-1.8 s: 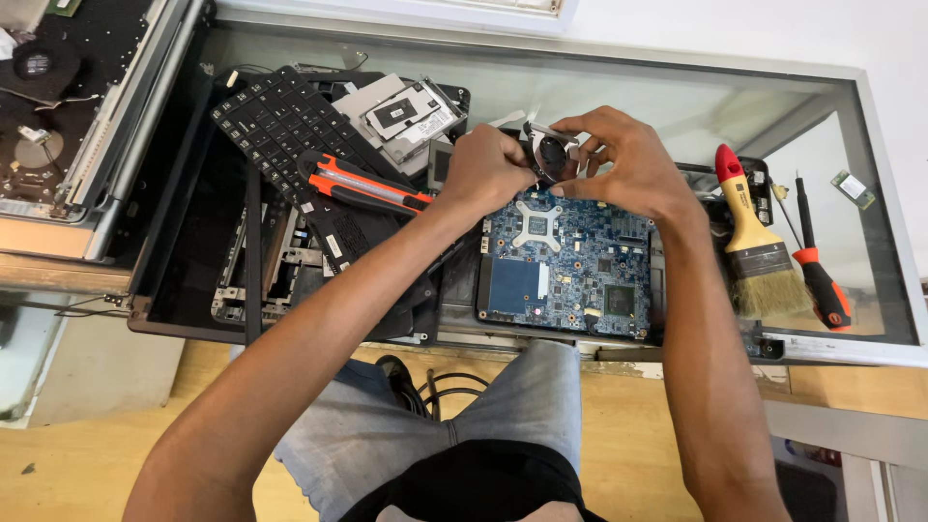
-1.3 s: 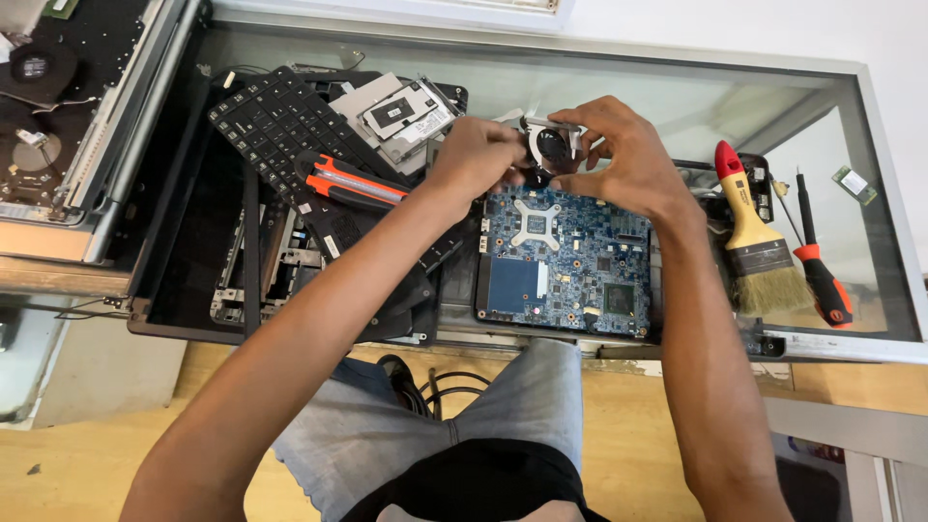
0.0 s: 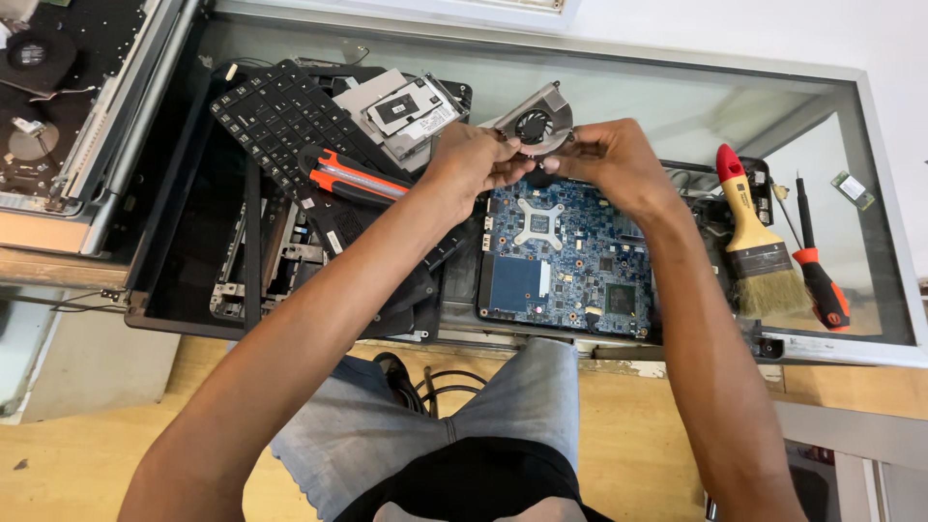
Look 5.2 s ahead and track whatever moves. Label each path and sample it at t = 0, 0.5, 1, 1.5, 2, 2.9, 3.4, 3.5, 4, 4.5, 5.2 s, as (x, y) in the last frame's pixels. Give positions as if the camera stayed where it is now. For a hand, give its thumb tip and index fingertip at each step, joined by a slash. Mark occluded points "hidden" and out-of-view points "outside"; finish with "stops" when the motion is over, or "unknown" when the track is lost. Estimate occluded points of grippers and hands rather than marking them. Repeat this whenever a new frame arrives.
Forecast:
small black laptop cooling fan: (536, 125) (536, 120) (534, 127) (546, 116) (554, 155) stops
left hand: (516, 140)/(520, 150) (519, 132)/(522, 145) (514, 138)/(501, 122) (536, 119)/(540, 98) (552, 109)/(549, 129) (534, 136)/(533, 110) (536, 172)/(537, 174) (537, 171)/(541, 174) (540, 180)/(541, 188) (540, 182)/(538, 190) (526, 179)/(533, 194)
right hand: (551, 168)/(547, 154) (546, 168)/(542, 154) (546, 167)/(538, 162) (590, 119)/(584, 144) (574, 145)/(574, 142) (569, 154)/(567, 120) (561, 152)/(570, 126) (566, 146)/(576, 124) (563, 155)/(575, 136) (566, 152)/(581, 132) (565, 156)/(585, 139)

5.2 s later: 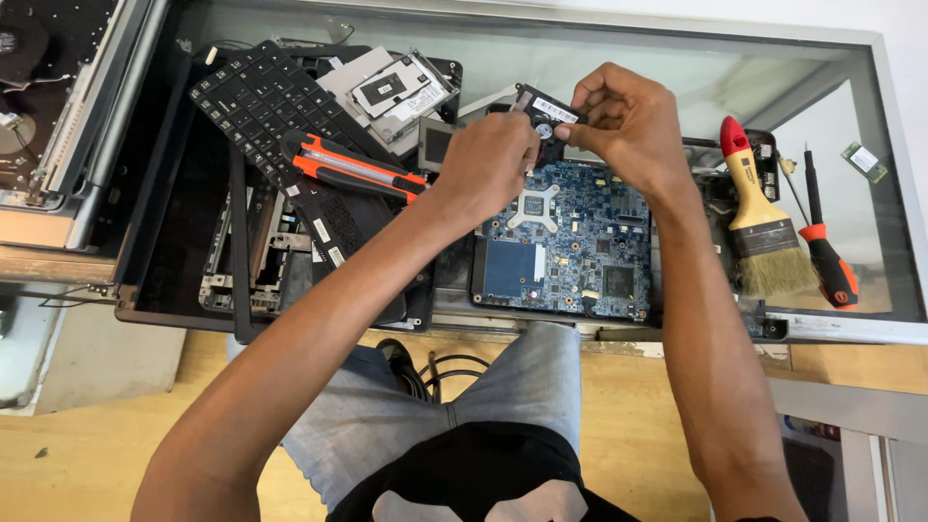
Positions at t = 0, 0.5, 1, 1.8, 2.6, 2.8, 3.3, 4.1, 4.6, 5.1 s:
left hand: (518, 159)/(525, 175) (520, 161)/(526, 172) (521, 153)/(525, 153) (525, 158)/(533, 171) (523, 162)/(531, 182) (510, 164)/(513, 185) (516, 165)/(524, 178) (505, 168)/(528, 163) (479, 157)/(497, 106) (497, 139)/(505, 109)
right hand: (556, 134)/(576, 114) (557, 133)/(578, 114) (558, 134)/(578, 115) (558, 132)/(580, 116) (557, 138)/(578, 117) (558, 139)/(580, 119) (561, 144)/(578, 115) (558, 143)/(579, 117) (564, 133)/(573, 111) (572, 145)/(578, 134)

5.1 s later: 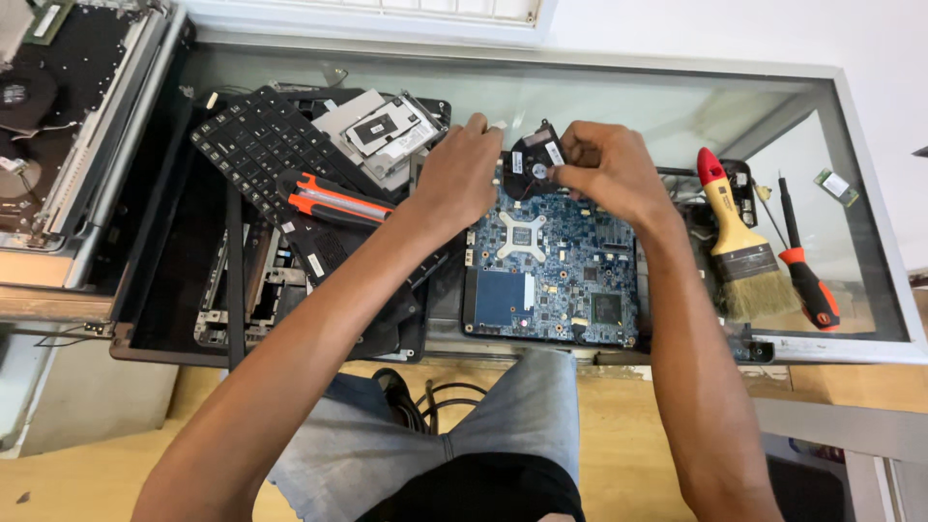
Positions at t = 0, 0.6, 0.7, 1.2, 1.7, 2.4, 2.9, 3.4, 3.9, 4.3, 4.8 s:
small black laptop cooling fan: (535, 164) (528, 168) (528, 168) (531, 161) (529, 170) (532, 173) (533, 176) (528, 177) (529, 175) (526, 176) (522, 181)
left hand: (486, 174)/(493, 147) (487, 159)/(485, 151) (491, 155)/(486, 151) (500, 147)/(502, 154) (513, 141)/(506, 170) (536, 155)/(514, 170) (521, 159)/(513, 150) (516, 158)/(519, 138) (513, 164)/(517, 153) (508, 159)/(507, 149) (514, 160)/(498, 155)
right hand: (557, 180)/(562, 169) (544, 172)/(541, 144) (544, 171)/(544, 144) (549, 166)/(547, 137) (561, 179)/(554, 166) (551, 178)/(582, 187) (548, 167)/(549, 153) (551, 173)/(534, 119) (546, 164)/(539, 121) (546, 172)/(543, 159) (547, 171)/(542, 165)

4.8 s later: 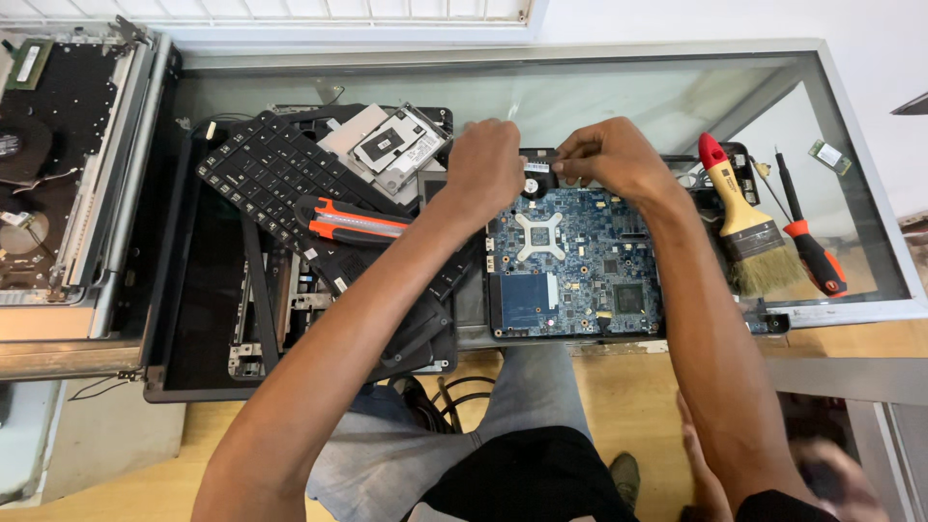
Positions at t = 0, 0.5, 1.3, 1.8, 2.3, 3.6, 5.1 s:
left hand: (522, 160)/(506, 157) (507, 162)/(510, 142) (498, 153)/(507, 140) (495, 170)/(501, 155) (485, 166)/(495, 155) (548, 393)/(533, 350) (546, 378)/(551, 320)
right hand: (560, 171)/(554, 164) (562, 175)/(555, 157) (553, 168)/(555, 143) (554, 175)/(554, 156) (558, 166)/(569, 154) (553, 184)/(555, 194) (513, 194)/(494, 168)

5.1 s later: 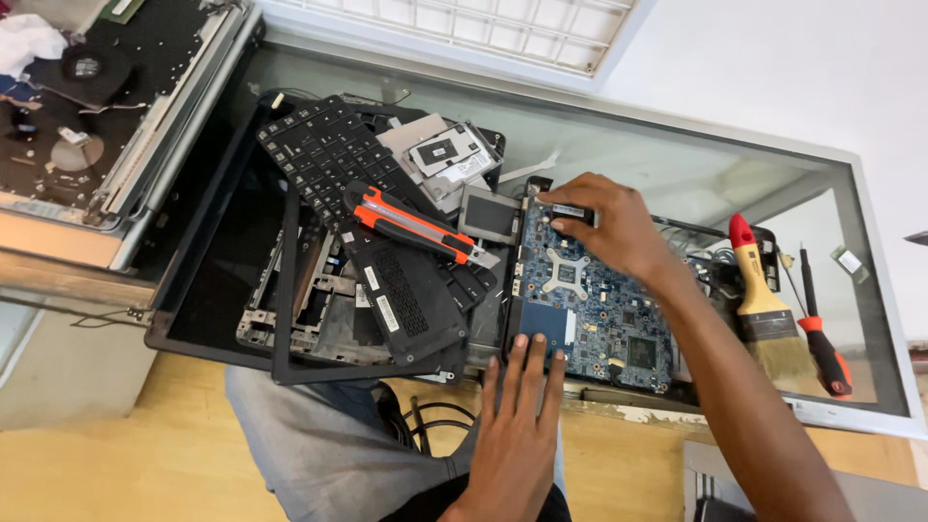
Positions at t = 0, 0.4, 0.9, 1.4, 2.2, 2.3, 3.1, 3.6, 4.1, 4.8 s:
left hand: (545, 411)/(564, 354) (553, 402)/(560, 353) (562, 357)/(561, 317) (561, 352)/(560, 317) (562, 379)/(567, 315) (561, 379)/(565, 315) (549, 369)/(563, 311) (567, 388)/(561, 311) (567, 389)/(571, 303) (566, 389)/(572, 303)
right hand: (550, 225)/(538, 196) (541, 228)/(539, 196) (547, 226)/(531, 206) (531, 278)/(528, 230) (574, 232)/(564, 224) (567, 237)/(565, 226) (566, 234)/(574, 232) (622, 205)/(614, 200) (591, 222)/(589, 225) (572, 234)/(577, 228)

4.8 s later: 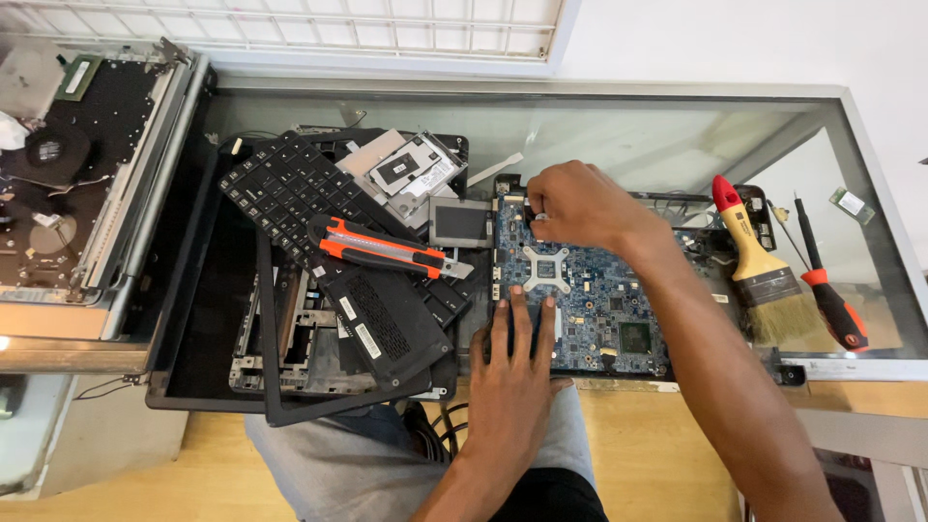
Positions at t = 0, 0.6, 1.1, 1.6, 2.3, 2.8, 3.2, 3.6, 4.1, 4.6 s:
left hand: (563, 385)/(550, 299) (529, 352)/(530, 303) (534, 359)/(532, 304) (532, 362)/(532, 308) (539, 365)/(532, 309) (551, 388)/(532, 313) (565, 376)/(535, 317) (560, 378)/(538, 322) stops
right hand: (543, 227)/(547, 220) (553, 181)/(554, 186) (531, 206)/(535, 187) (549, 210)/(541, 183) (550, 201)/(558, 191) (548, 188)/(552, 192) (543, 203)/(544, 189) (551, 207)/(560, 190) (544, 208)/(539, 186) (544, 200)/(560, 178)

